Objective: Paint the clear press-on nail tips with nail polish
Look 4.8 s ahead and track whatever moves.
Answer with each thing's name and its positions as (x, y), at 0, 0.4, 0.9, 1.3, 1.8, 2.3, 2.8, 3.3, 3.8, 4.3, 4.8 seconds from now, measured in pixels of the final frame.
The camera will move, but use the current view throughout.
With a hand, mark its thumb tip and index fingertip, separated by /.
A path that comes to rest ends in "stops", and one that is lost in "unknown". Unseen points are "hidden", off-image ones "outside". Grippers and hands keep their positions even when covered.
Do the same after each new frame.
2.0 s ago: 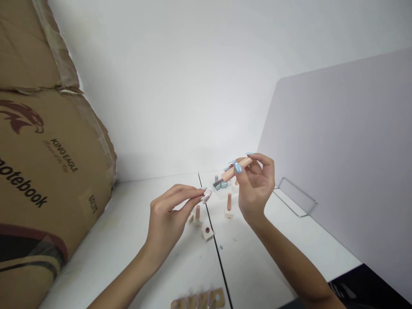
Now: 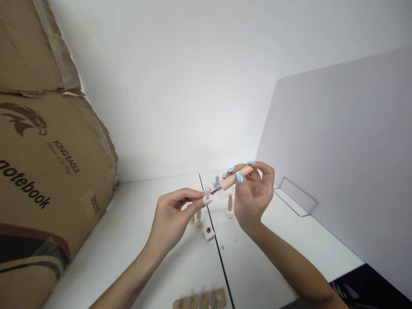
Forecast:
peach brush cap of mauve polish: (234, 178) (238, 169) (235, 170) (230, 173) (229, 174) (231, 170) (229, 174) (229, 173) (236, 171) (232, 177) (236, 171)
left hand: (206, 198)/(206, 203) (206, 197)/(206, 202) (200, 198)/(207, 195) (200, 198)/(209, 195) (200, 199)/(208, 195) (200, 198)/(208, 195) (203, 199)/(207, 197) (203, 200)/(209, 198) (202, 197)/(208, 196) stops
right hand: (237, 174)/(250, 166) (242, 167)/(252, 160) (238, 169)/(249, 161) (232, 172)/(243, 164) (231, 174)/(241, 164) (233, 170)/(244, 160) (230, 173)/(241, 164) (231, 173)/(242, 163) (238, 169)/(251, 161) (234, 175)/(249, 167) (238, 168)/(250, 161)

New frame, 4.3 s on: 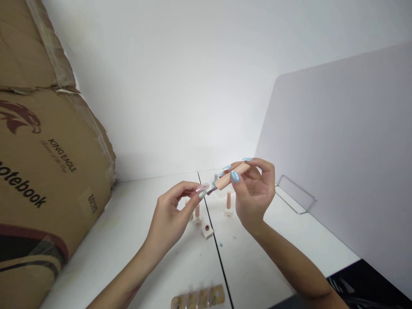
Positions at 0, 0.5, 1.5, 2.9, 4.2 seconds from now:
peach brush cap of mauve polish: (231, 176) (235, 169) (234, 172) (232, 176) (234, 168)
left hand: (200, 193)/(203, 192) (199, 195)/(204, 194) (201, 193)/(203, 190) (199, 196)/(215, 185) (206, 198)/(217, 192)
right hand: (232, 174)/(248, 165) (237, 167)/(249, 159) (237, 170)/(251, 163) (231, 175)/(248, 166) (237, 168)/(250, 160)

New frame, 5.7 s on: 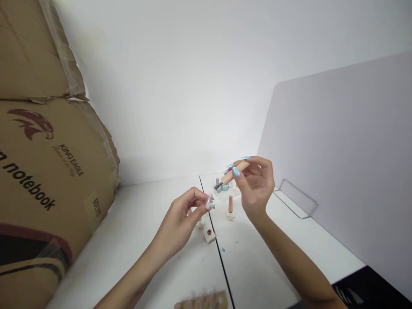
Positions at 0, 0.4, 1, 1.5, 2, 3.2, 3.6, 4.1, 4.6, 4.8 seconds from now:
pink-painted nail tip on a small stand: (210, 201) (211, 203) (206, 203) (168, 262) (165, 271) (186, 304) (187, 302) (192, 295) (221, 306) (221, 305)
peach brush cap of mauve polish: (234, 173) (226, 183) (248, 174) (219, 219) (215, 222) (210, 233) stops
left hand: (210, 202)/(208, 208) (211, 203)/(208, 211) (207, 210)/(206, 208) (171, 267)/(167, 264) (167, 279)/(163, 273) outside (184, 307)/outside (186, 302)/(182, 308) (170, 284)/(170, 285) (170, 281)/(174, 280)
right hand: (235, 172)/(247, 163) (229, 182)/(240, 174) (256, 177)/(273, 167) (219, 222)/(221, 216) (214, 230)/(213, 224) outside/(186, 304) outside/(186, 305) (193, 302)/(193, 300) (226, 305)/(220, 308) (224, 304)/(219, 308)

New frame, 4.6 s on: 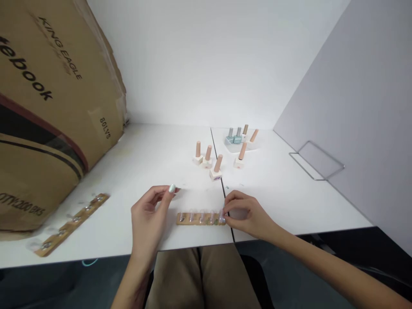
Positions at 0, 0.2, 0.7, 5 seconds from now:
left hand: (174, 188)/(174, 191) (174, 187)/(178, 190) (177, 188)/(177, 181) (0, 298)/outside
right hand: (227, 218)/(221, 218) (225, 217)/(220, 218) (222, 226)/(219, 221) (241, 203)/(233, 206)

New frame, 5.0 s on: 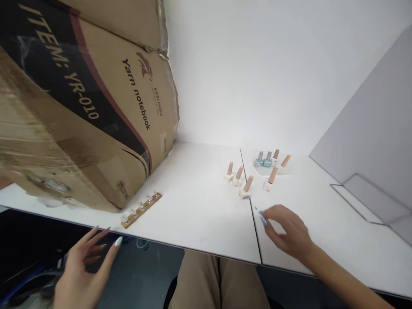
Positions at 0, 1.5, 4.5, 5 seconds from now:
wooden nail tip holder strip: (142, 209) (192, 210) (243, 215) (243, 215)
left hand: (120, 239)/(100, 224) (183, 205)/(183, 182) (238, 212)/(247, 211) (232, 207)/(235, 211)
right hand: (269, 219)/(261, 219) (238, 209)/(233, 211) (265, 183)/(271, 168) (264, 182)/(267, 167)

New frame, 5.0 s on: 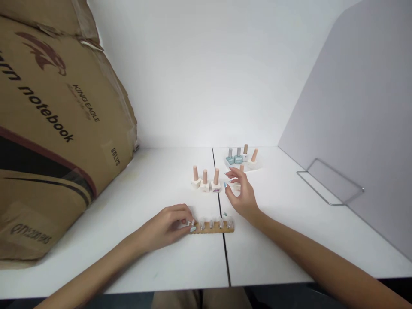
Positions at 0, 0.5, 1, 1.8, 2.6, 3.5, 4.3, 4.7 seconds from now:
clear nail tip on a small stand: (192, 225) (194, 224) (205, 191) (201, 195) (203, 196) stops
left hand: (191, 226)/(195, 230) (191, 225)/(192, 232) (201, 193)/(205, 194) (196, 200)/(198, 202) (200, 197)/(199, 200) (197, 198)/(199, 197) stops
right hand: (229, 186)/(230, 169) (229, 186)/(229, 170) (230, 185)/(228, 176) (198, 197)/(206, 200) (219, 177)/(223, 194) (237, 170)/(236, 164) (242, 164)/(242, 158) (240, 165)/(240, 160)

